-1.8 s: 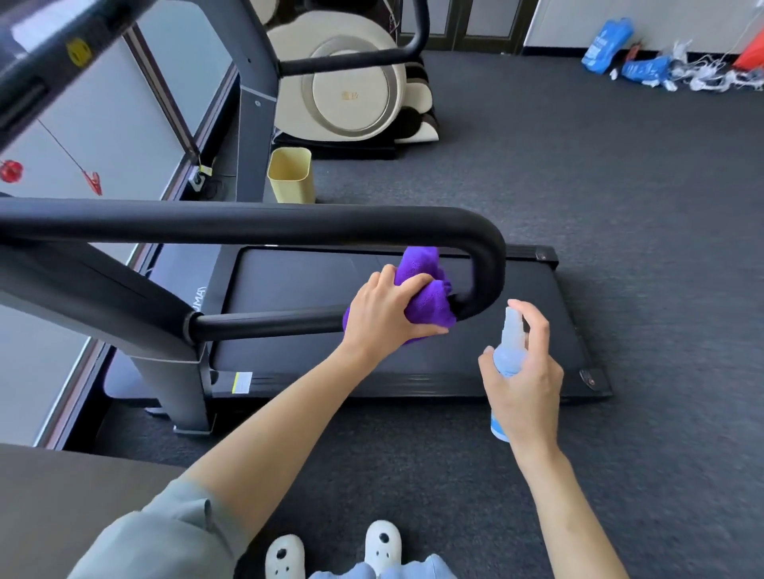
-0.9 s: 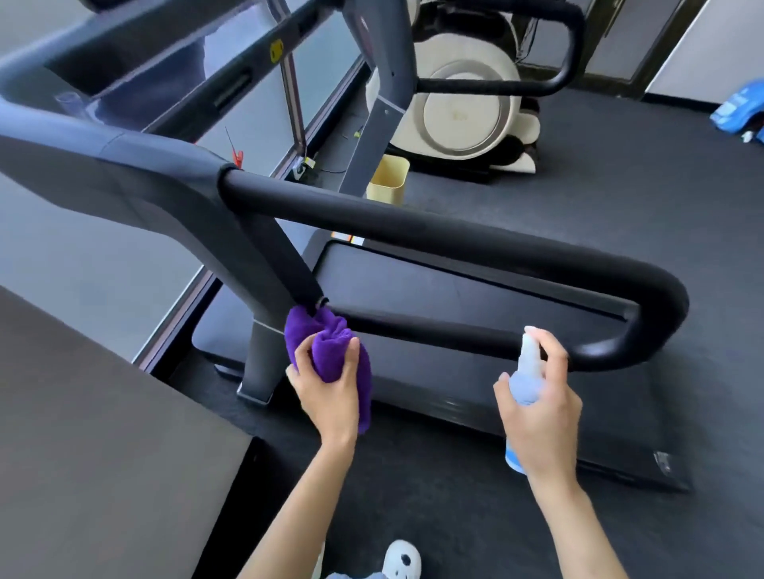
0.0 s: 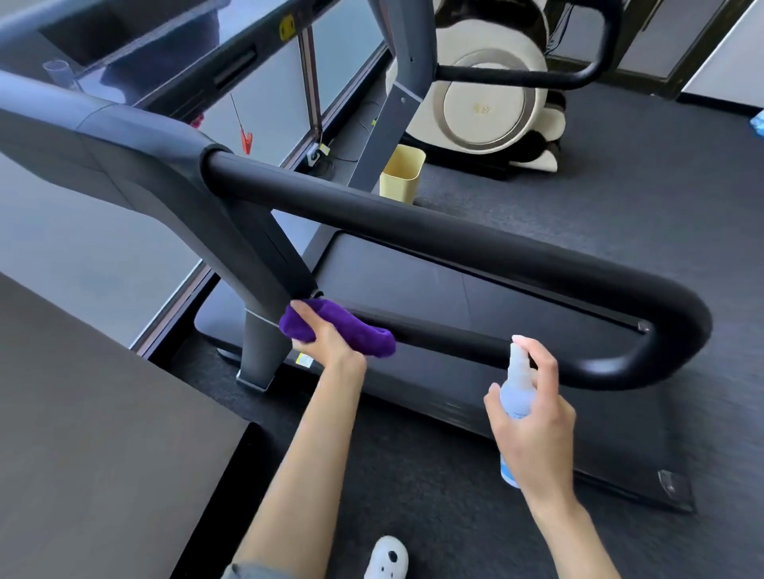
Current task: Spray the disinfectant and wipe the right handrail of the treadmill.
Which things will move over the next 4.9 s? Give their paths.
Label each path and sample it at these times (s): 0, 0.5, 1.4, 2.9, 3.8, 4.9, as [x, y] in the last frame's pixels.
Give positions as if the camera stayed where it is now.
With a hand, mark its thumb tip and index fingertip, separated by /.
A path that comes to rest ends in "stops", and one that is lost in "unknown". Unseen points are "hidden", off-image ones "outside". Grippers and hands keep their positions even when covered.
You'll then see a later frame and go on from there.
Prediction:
purple cloth: [337, 327] [398, 350] [463, 361] [553, 389] [680, 332] [449, 240]
small translucent spray bottle: [517, 406] [543, 421] [605, 445] [714, 340] [731, 288] [556, 196]
left hand: [308, 300]/[307, 326] [367, 314]/[363, 338] [462, 326]/[427, 354] [552, 352]/[522, 375] [706, 267]/[648, 319] [469, 207]/[410, 216]
right hand: [492, 390]/[514, 345] [518, 403]/[542, 356] [575, 423]/[607, 379] [678, 334]/[700, 293] [699, 291]/[725, 249] [533, 202]/[541, 145]

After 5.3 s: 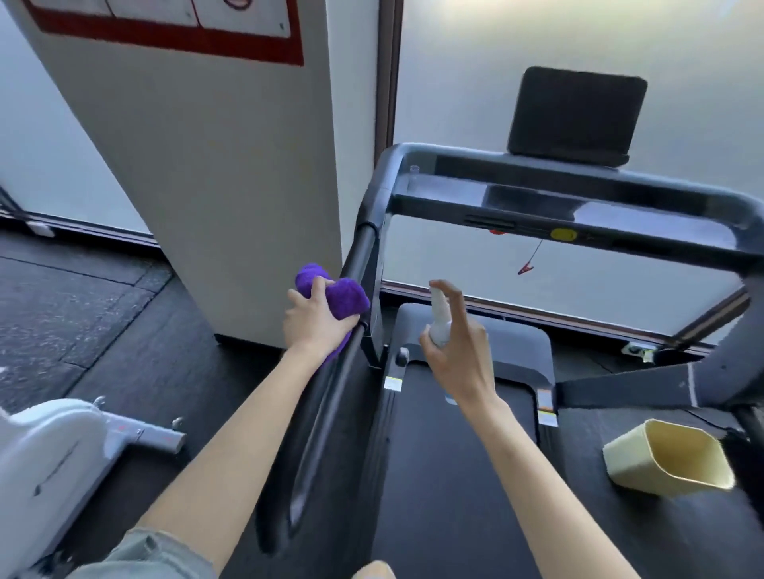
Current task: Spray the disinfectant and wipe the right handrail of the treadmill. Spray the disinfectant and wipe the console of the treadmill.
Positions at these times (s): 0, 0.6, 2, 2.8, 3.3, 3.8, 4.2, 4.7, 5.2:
purple cloth: [334, 301] [342, 263] [317, 321] [341, 256] [357, 205] stops
small translucent spray bottle: [443, 337] [423, 252] [381, 231] [433, 206] [455, 170] [438, 163] [427, 157] [437, 144] [443, 141]
left hand: [359, 312]/[328, 287] [369, 268]/[339, 249] [358, 308]/[317, 321] [368, 232]/[340, 253] [375, 189]/[351, 203] [370, 192]/[344, 207] [366, 189]/[340, 205] [369, 194]/[346, 208] [373, 191]/[347, 208]
right hand: [432, 329]/[432, 284] [412, 253]/[402, 212] [370, 239]/[347, 208] [424, 213]/[407, 183] [450, 179]/[437, 149] [433, 167]/[420, 137] [425, 160]/[411, 133] [430, 147]/[422, 118] [447, 141]/[431, 119]

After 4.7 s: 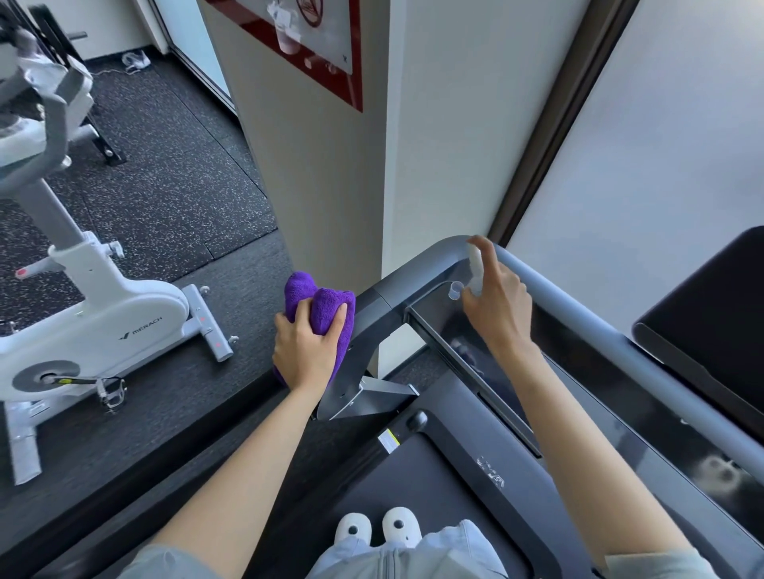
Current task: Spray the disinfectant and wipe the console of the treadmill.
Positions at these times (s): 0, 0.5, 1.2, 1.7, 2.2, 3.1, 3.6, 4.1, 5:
purple cloth: [319, 316] [319, 316] [320, 315] [321, 316] [321, 316] [362, 292] [322, 322] [407, 265] [446, 247]
small translucent spray bottle: [477, 285] [500, 280] [463, 287] [523, 290] [537, 285] [532, 331] [515, 332] [517, 351] [528, 360]
left hand: [342, 308]/[315, 306] [346, 308]/[317, 307] [348, 309]/[319, 307] [346, 315]/[318, 311] [346, 314]/[317, 308] [395, 299]/[371, 285] [356, 346]/[326, 317] [436, 292]/[416, 265] [467, 269]/[454, 242]
right hand: [469, 283]/[473, 242] [505, 284]/[501, 242] [462, 290]/[460, 255] [515, 287]/[522, 253] [529, 284]/[538, 247] [523, 329]/[530, 290] [502, 330]/[511, 288] [509, 348]/[517, 306] [516, 357]/[530, 315]

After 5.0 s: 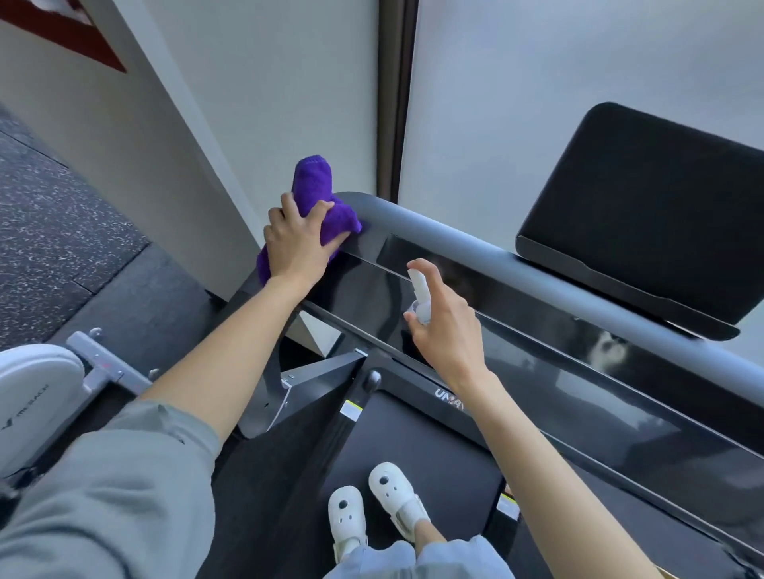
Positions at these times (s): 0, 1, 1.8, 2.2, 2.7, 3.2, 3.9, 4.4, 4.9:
purple cloth: [312, 215] [346, 314] [373, 266] [359, 260] [291, 331] [227, 314] [353, 280] [358, 247] [379, 226]
small translucent spray bottle: [424, 313] [434, 289] [480, 306] [471, 313] [401, 289] [402, 271] [463, 301] [475, 303] [475, 317]
left hand: [343, 232]/[319, 207] [372, 346]/[367, 312] [404, 277]/[390, 254] [382, 259]/[359, 247] [281, 281]/[298, 284] [221, 262]/[224, 259] [389, 293]/[370, 277] [392, 256]/[374, 241] [416, 232]/[396, 218]
right hand: [413, 313]/[412, 266] [420, 289]/[424, 242] [463, 302]/[472, 254] [447, 306]/[460, 261] [386, 293]/[382, 247] [400, 271]/[389, 233] [446, 297]/[454, 249] [458, 299]/[466, 252] [460, 312]/[466, 267]

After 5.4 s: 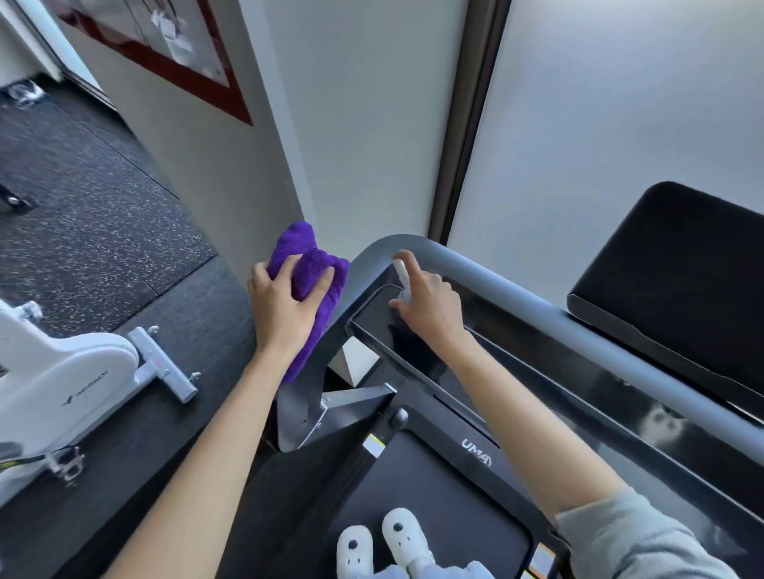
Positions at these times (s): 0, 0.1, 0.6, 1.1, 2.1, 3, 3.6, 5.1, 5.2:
purple cloth: [307, 286] [308, 288] [312, 294] [329, 304] [358, 321] [385, 345] [413, 360] [484, 320] [479, 315]
small translucent spray bottle: [406, 294] [398, 292] [399, 292] [506, 364] [550, 339] [629, 484] [689, 514] [680, 504] [693, 516]
left hand: [332, 273]/[309, 264] [335, 273]/[313, 265] [336, 274]/[316, 271] [350, 284]/[334, 281] [379, 305]/[364, 301] [409, 335]/[395, 325] [440, 359]/[422, 336] [512, 344]/[500, 311] [508, 338]/[495, 305]
right hand: [397, 297]/[401, 257] [396, 294]/[393, 257] [380, 302]/[394, 257] [488, 349]/[503, 301] [548, 334]/[552, 281] [619, 475]/[650, 415] [676, 504]/[715, 443] [661, 487]/[697, 426] [672, 499]/[712, 439]

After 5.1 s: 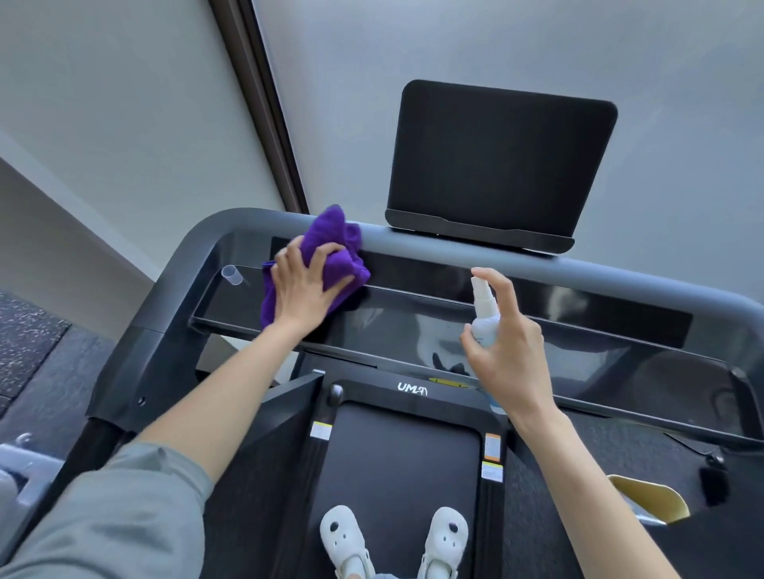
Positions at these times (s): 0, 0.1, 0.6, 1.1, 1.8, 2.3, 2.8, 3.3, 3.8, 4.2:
purple cloth: [320, 263] [316, 260] [418, 312] [418, 320] [367, 300] [384, 313] [516, 336] [448, 287] [520, 315] [494, 300]
small translucent spray bottle: [487, 337] [498, 341] [559, 355] [552, 374] [595, 371] [605, 399] [633, 396] [662, 411] outside outside
left hand: [352, 274]/[333, 249] [348, 270]/[328, 246] [453, 324]/[438, 306] [463, 331]/[438, 314] [395, 307]/[375, 286] [411, 317]/[390, 298] [566, 353]/[544, 332] [487, 279]/[459, 268] [558, 324]/[536, 304] [524, 308]/[498, 286]
right hand: [476, 331]/[475, 270] [487, 336]/[488, 275] [540, 343]/[552, 285] [536, 368]/[547, 308] [581, 361]/[599, 307] [587, 389]/[611, 337] [611, 381]/[638, 326] [638, 392]/[670, 339] [741, 403]/outside [754, 394]/outside

